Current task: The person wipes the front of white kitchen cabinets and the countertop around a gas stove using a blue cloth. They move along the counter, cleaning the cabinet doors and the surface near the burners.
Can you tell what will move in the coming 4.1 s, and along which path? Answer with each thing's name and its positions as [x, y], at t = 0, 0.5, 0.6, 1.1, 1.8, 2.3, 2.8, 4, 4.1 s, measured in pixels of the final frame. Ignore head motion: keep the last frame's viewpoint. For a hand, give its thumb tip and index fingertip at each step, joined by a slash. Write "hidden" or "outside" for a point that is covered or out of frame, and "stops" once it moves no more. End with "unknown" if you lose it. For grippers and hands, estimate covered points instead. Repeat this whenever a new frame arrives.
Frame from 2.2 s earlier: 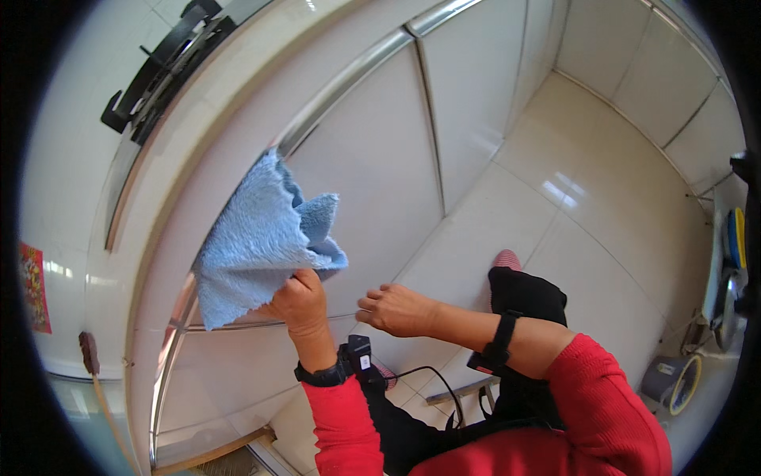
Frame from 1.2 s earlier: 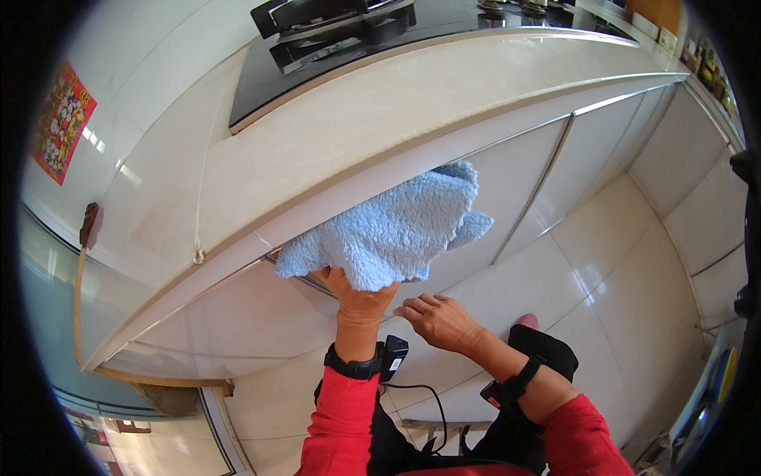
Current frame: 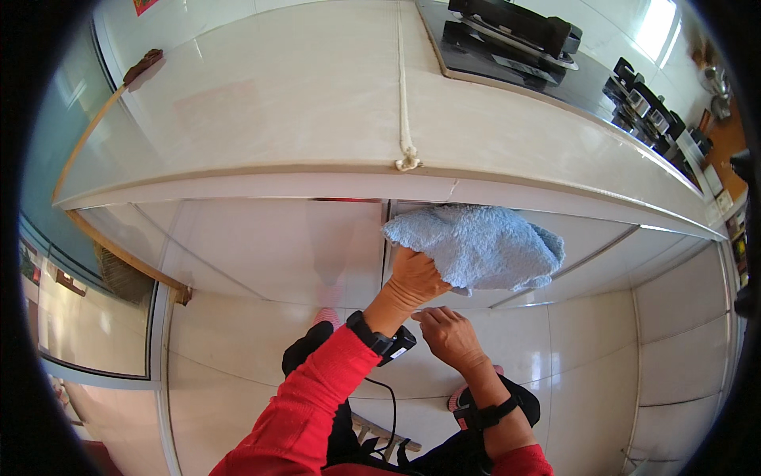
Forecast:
light blue cloth: [476, 246] [458, 235] [457, 234] [468, 241] [468, 241] [457, 235] [478, 251] stops
left hand: [460, 263]/[473, 236] [448, 249]/[451, 224] [449, 250]/[450, 224] [455, 264]/[465, 241] [454, 261]/[464, 234] [454, 260]/[452, 233] [458, 275]/[476, 253] stops

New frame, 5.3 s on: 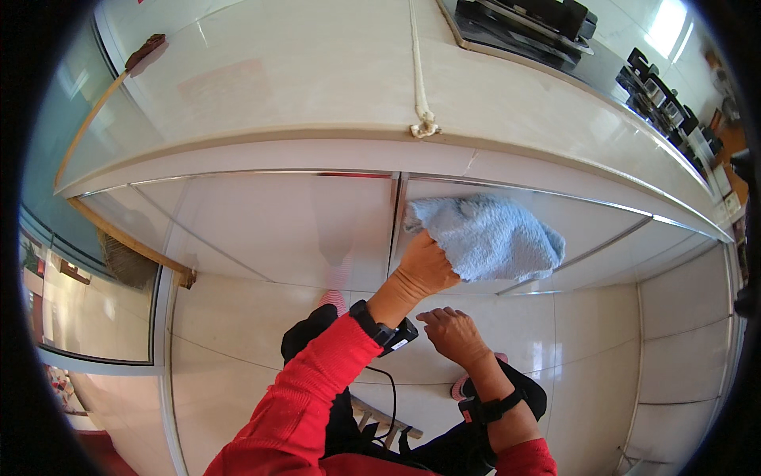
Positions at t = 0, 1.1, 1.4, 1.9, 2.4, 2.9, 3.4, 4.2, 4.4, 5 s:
light blue cloth: [487, 238] [463, 190] [521, 195] [573, 199] [590, 201] [561, 243] [521, 247] [474, 234] [455, 202] [309, 156]
left hand: [469, 260]/[486, 235] [457, 216]/[474, 204] [513, 222]/[535, 198] [559, 223]/[587, 198] [576, 230]/[598, 204] [547, 262]/[562, 249] [505, 261]/[518, 252] [457, 245]/[471, 235] [447, 222]/[462, 199] [340, 172]/[338, 147]
right hand: [430, 329]/[423, 319] [412, 329]/[413, 329] [413, 331]/[413, 330] [413, 332]/[412, 332] [405, 338]/[402, 335] [417, 345]/[413, 341] [417, 342]/[413, 332] [419, 339]/[415, 330] [418, 342]/[414, 331] [418, 336]/[416, 331]

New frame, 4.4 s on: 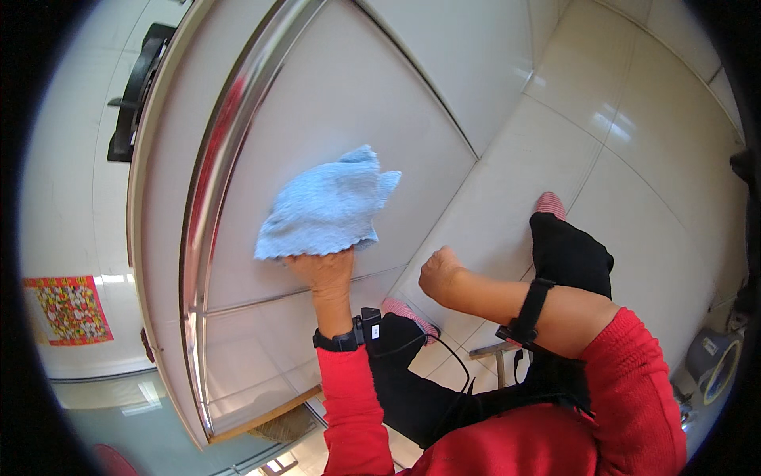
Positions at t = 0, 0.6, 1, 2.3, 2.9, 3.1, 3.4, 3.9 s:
light blue cloth: [326, 208] [242, 305] [332, 253] [318, 249] [260, 319] [254, 323] [284, 272] [267, 308]
left hand: [342, 221]/[324, 204] [265, 284]/[242, 286] [317, 270]/[319, 247] [342, 261]/[308, 235] [281, 289]/[251, 302] [270, 297]/[246, 304] [310, 269]/[272, 259] [286, 290]/[258, 287]
right hand: [441, 294]/[434, 286] [442, 285]/[439, 282] [445, 282]/[439, 280] stops

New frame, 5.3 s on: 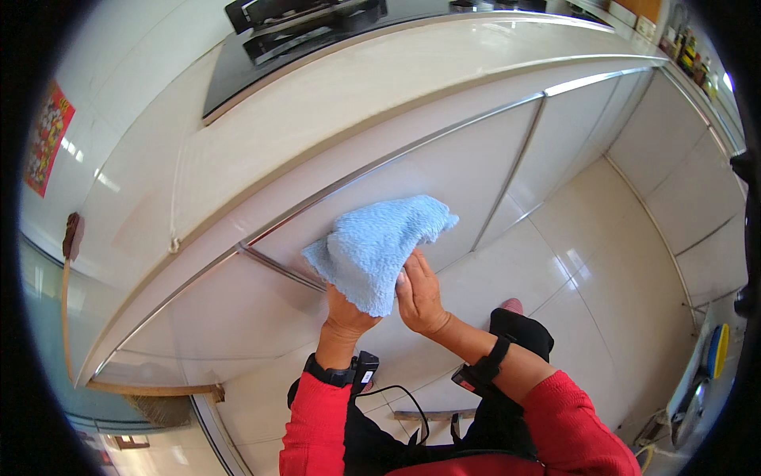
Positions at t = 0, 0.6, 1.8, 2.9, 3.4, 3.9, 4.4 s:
light blue cloth: [378, 244] [377, 225] [544, 69] [569, 23] [565, 29] [540, 33] [487, 43]
left hand: [395, 281]/[391, 253] [387, 261]/[386, 238] unknown
right hand: [395, 276]/[394, 252] [373, 268]/[394, 225] [527, 85]/[540, 35] [583, 16]/[580, 8] [574, 18]/[571, 12] [550, 24]/[531, 6] [485, 26]/[465, 8]

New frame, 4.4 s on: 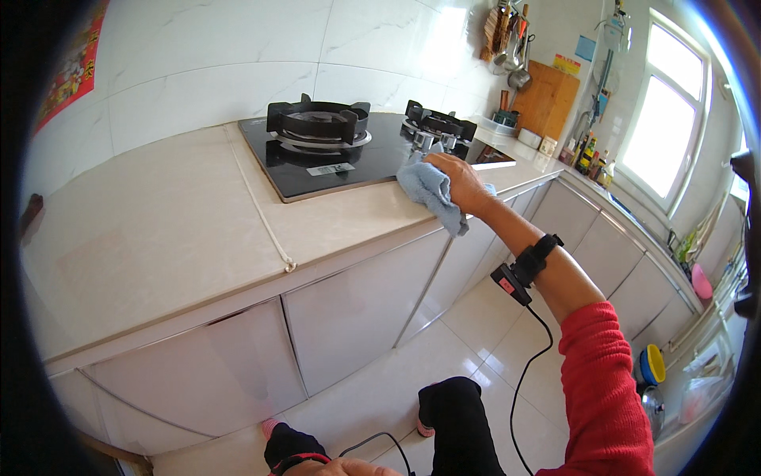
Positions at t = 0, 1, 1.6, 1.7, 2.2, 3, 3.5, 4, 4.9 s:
light blue cloth: [430, 189] [420, 166] [478, 169] [476, 169] [457, 180] [344, 213] [342, 177] [284, 206] [446, 193]
right hand: [432, 179]/[423, 166] [431, 161]/[420, 143] [489, 168]/[485, 156] [487, 168]/[482, 156] [467, 176]/[458, 161] [356, 205]/[326, 185] [350, 167]/[334, 149] [286, 191]/[260, 176] [442, 194]/[433, 165]

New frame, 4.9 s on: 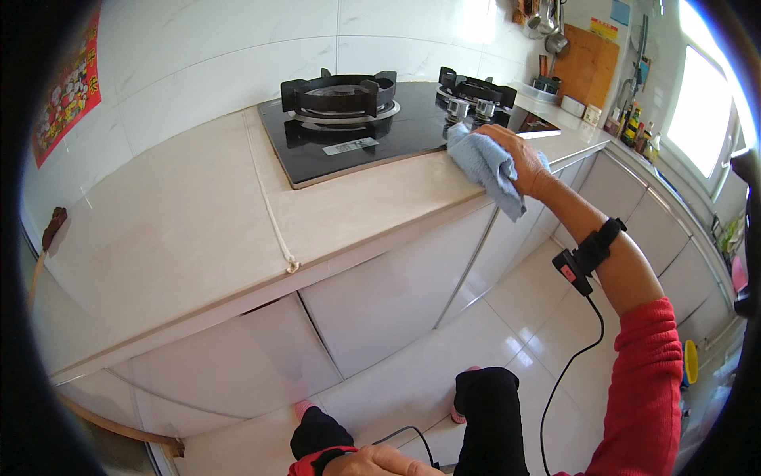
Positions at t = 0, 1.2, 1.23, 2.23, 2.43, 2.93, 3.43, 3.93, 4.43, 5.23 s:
light blue cloth: [485, 164] [497, 158] [493, 159] [299, 247] [329, 239] [440, 199] [509, 177] [529, 173] [435, 206] [350, 205]
right hand: [480, 166]/[469, 134] [496, 158]/[484, 134] [491, 160]/[479, 136] [298, 254]/[256, 234] [326, 241]/[290, 225] [429, 197]/[420, 173] [494, 179]/[494, 148] [515, 173]/[515, 145] [426, 209]/[406, 175] [482, 205]/[478, 175]

